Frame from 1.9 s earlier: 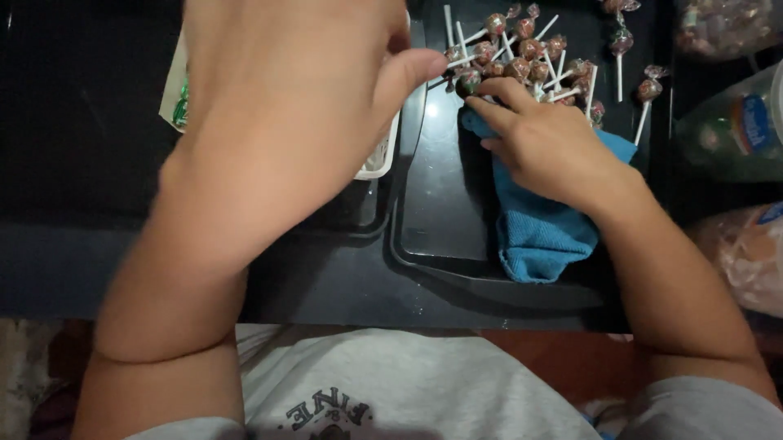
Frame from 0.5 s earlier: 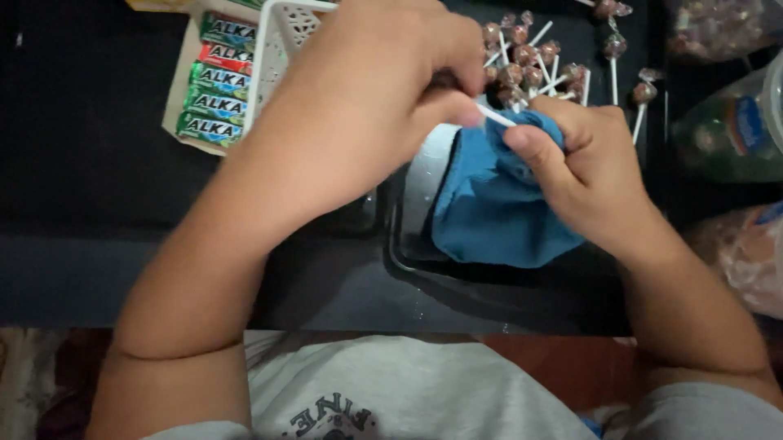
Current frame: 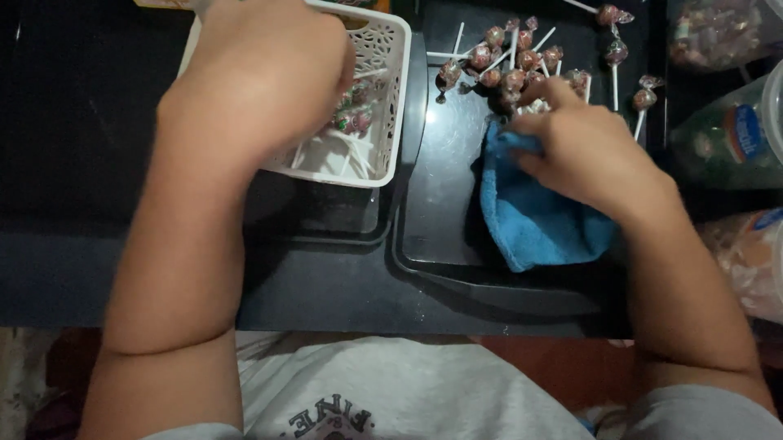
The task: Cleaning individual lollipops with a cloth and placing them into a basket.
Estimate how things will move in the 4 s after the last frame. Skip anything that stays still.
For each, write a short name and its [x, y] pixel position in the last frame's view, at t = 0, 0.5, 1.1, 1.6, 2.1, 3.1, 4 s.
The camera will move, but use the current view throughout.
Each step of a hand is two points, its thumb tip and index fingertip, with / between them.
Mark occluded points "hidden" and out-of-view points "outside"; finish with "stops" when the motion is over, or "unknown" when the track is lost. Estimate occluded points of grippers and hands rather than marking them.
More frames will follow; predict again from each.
blue cloth: [538, 214] [542, 199] [544, 175] [546, 201] [549, 196] [554, 215] [542, 158]
wrapped lollipop: hidden [523, 121] [552, 117] [587, 111] [566, 106] hidden hidden
wrapped lollipop: hidden hidden hidden hidden hidden [488, 88] [528, 136]
left hand: [308, 95]/[316, 95] [451, 97]/[451, 64] [554, 135]/[537, 138] [562, 109]/[517, 123] [584, 144]/[544, 123] [421, 111]/[385, 64] [541, 169]/[526, 130]
right hand: [517, 162]/[515, 136] [538, 126]/[541, 109] [644, 106]/[549, 70] [563, 147]/[584, 104] [572, 132]/[570, 119] [514, 148]/[473, 104] [675, 118]/[594, 16]

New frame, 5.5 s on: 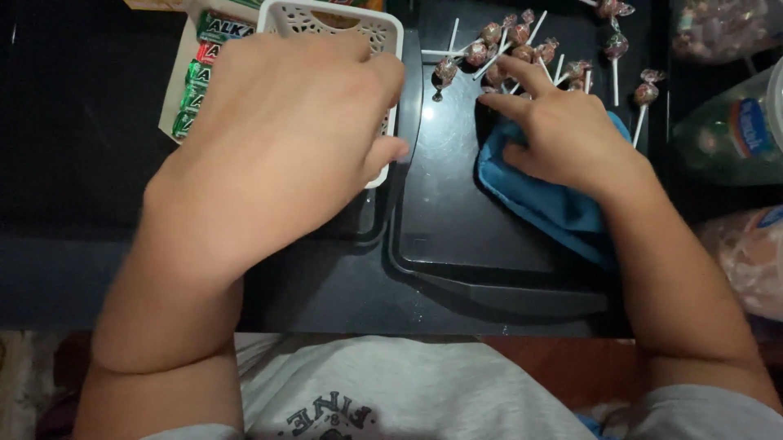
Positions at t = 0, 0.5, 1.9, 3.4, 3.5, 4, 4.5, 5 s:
blue cloth: [551, 202] [546, 190] [525, 212] [557, 205] [571, 152] [514, 222] [571, 179] [591, 233]
wrapped lollipop: [495, 76] [511, 84] [544, 127] hidden hidden hidden hidden hidden
red wrapped lollipop: hidden hidden hidden [493, 177] [495, 154] [481, 183] [392, 139] [381, 136]
left hand: [401, 150]/[359, 109] [466, 112]/[447, 74] [535, 160]/[509, 134] [452, 195]/[450, 200] [451, 184]/[462, 196] [457, 200]/[469, 199] [283, 144]/[328, 125] [364, 133]/[392, 123]
right hand: [514, 148]/[486, 94] [538, 118]/[516, 91] [557, 132]/[553, 98] [527, 109]/[529, 83] [675, 74]/[595, 50] [479, 194]/[468, 137] [577, 108]/[582, 133] [506, 225]/[472, 192]

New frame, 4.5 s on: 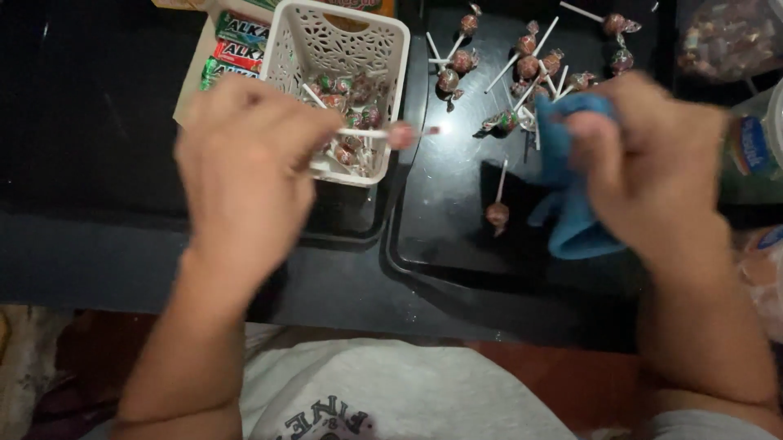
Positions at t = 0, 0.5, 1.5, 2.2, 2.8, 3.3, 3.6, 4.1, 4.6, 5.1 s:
blue cloth: [573, 183] [593, 242] [481, 250] [557, 201] [501, 235] [539, 133] [465, 178] [471, 241] [558, 184] [557, 202]
red wrapped lollipop: [400, 136] [390, 131] [363, 120] stops
green wrapped lollipop: [505, 122] [505, 122] [505, 122] [497, 116] [476, 148] [448, 177] [445, 179] [439, 182] [321, 92] hidden
left hand: [296, 136]/[340, 119] [373, 128]/[400, 118] [474, 196]/[492, 165] [333, 114]/[351, 115] [470, 195]/[459, 147] [467, 206]/[442, 166] [462, 206]/[443, 207] [459, 184]/[456, 166] [347, 95]/[320, 47] [438, 149]/[442, 141]
right hand: [580, 114]/[586, 140] [509, 231]/[477, 196] [474, 219]/[445, 185] [525, 158]/[508, 133] [541, 198]/[489, 163] [660, 95]/outside [460, 224]/[442, 123] [459, 208]/[451, 173] [567, 96]/[583, 53] [545, 156]/[511, 123]

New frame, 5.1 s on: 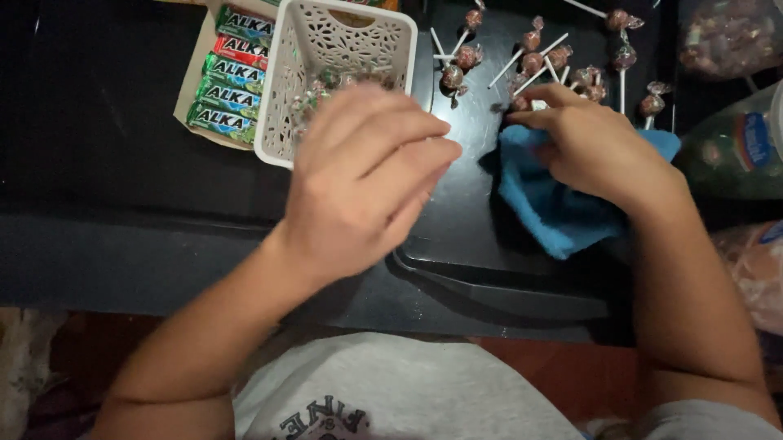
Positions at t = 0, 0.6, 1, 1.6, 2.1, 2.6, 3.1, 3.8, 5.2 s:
blue cloth: [557, 202] [517, 207] [485, 178] [520, 197] [542, 208] [568, 213] [552, 220] [478, 146] [580, 230]
wrapped lollipop: [521, 108] [459, 138] [478, 179] [330, 52] [324, 55] [319, 58] stops
wrapped lollipop: hidden hidden [565, 142] hidden hidden [546, 114] [501, 150] [441, 157] hidden
left hand: [446, 154]/[450, 145] [475, 169]/[485, 184] [479, 194]/[468, 211] [314, 66]/[339, 36] [399, 97]/[438, 84] [437, 143]/[470, 147] [465, 154]/[485, 123] [451, 160]/[434, 169] [337, 60]/[391, 23]
right hand: [546, 156]/[511, 122] [569, 156]/[514, 90] [498, 217]/[480, 105] [501, 148]/[523, 144] [530, 147]/[521, 136] [543, 150]/[546, 126] [536, 175]/[505, 140] [480, 209]/[450, 134] [553, 171]/[546, 153]

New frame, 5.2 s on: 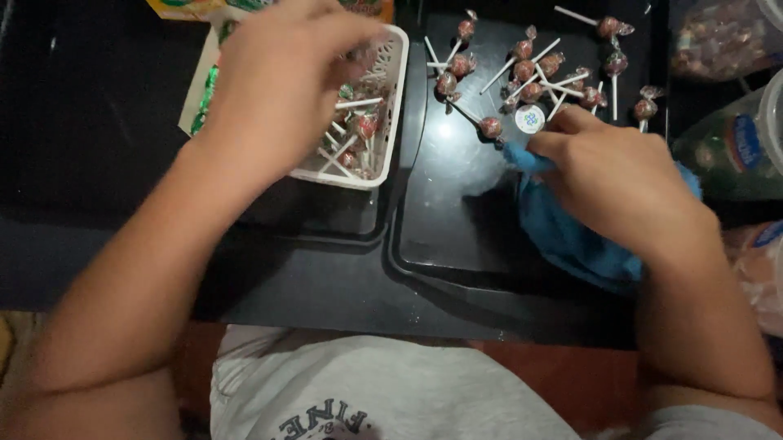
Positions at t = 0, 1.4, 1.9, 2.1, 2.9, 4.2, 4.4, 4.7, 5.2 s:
blue cloth: [575, 232] [530, 158] [503, 200] [484, 192] [561, 205] [506, 204] [498, 217] [491, 217] [527, 215]
wrapped lollipop: hidden [540, 181] [507, 127] [460, 127] hidden hidden hidden hidden hidden
wrapped lollipop: hidden hidden hidden [534, 65] hidden [522, 128] [499, 136] [467, 147] hidden
left hand: [333, 73]/[382, 37] [521, 179]/[480, 183] [520, 140]/[515, 139] [448, 128]/[428, 109] [377, 128]/[354, 93] [489, 153]/[477, 162] [501, 120]/[500, 119] [464, 150]/[456, 139] [318, 110]/[333, 91]
right hand: [547, 175]/[540, 157] [618, 153]/[482, 96] [527, 170]/[499, 171] [481, 168]/[530, 188] [537, 154]/[502, 105] [524, 153]/[513, 56] [516, 163]/[486, 166] [487, 169]/[535, 195] [536, 158]/[515, 117]

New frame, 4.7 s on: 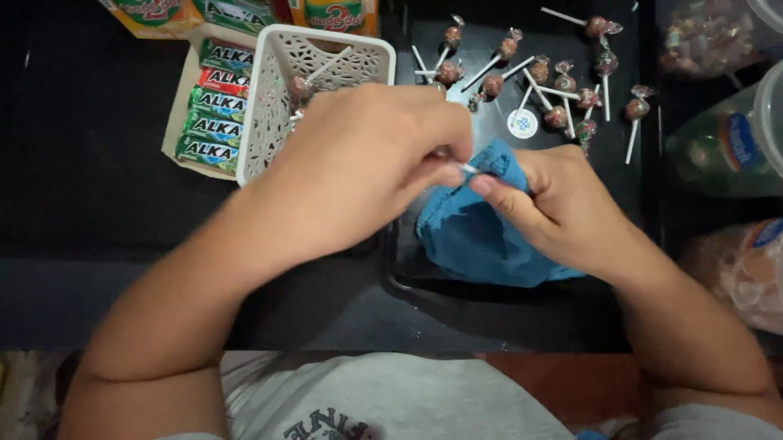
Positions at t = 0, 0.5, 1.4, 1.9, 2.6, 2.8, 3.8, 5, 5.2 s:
blue cloth: [483, 232] [520, 221] [512, 226] [519, 220] [484, 237] [474, 227] [502, 218] [518, 225] [513, 234]
wrapped lollipop: [492, 86] [492, 86] [484, 109] [492, 122] [506, 142] [449, 68] hidden hidden hidden
wrapped lollipop: [434, 92] [434, 92] [434, 92] [434, 92] hidden hidden [427, 95] [489, 143] [506, 156]
left hand: [452, 166]/[443, 156] [299, 129]/[313, 109] [480, 150]/[489, 85] [503, 180]/[495, 177] [514, 156]/[508, 140] [448, 83]/[433, 88] [402, 101]/[358, 56] [509, 131]/[531, 129] [508, 145]/[522, 132]
right hand: [477, 183]/[527, 207] [525, 163]/[502, 122] [563, 141]/[543, 97] [538, 140]/[508, 47] [495, 173]/[505, 107] [496, 148]/[494, 153] [478, 157]/[434, 106] [542, 178]/[508, 70] [487, 182]/[500, 191]

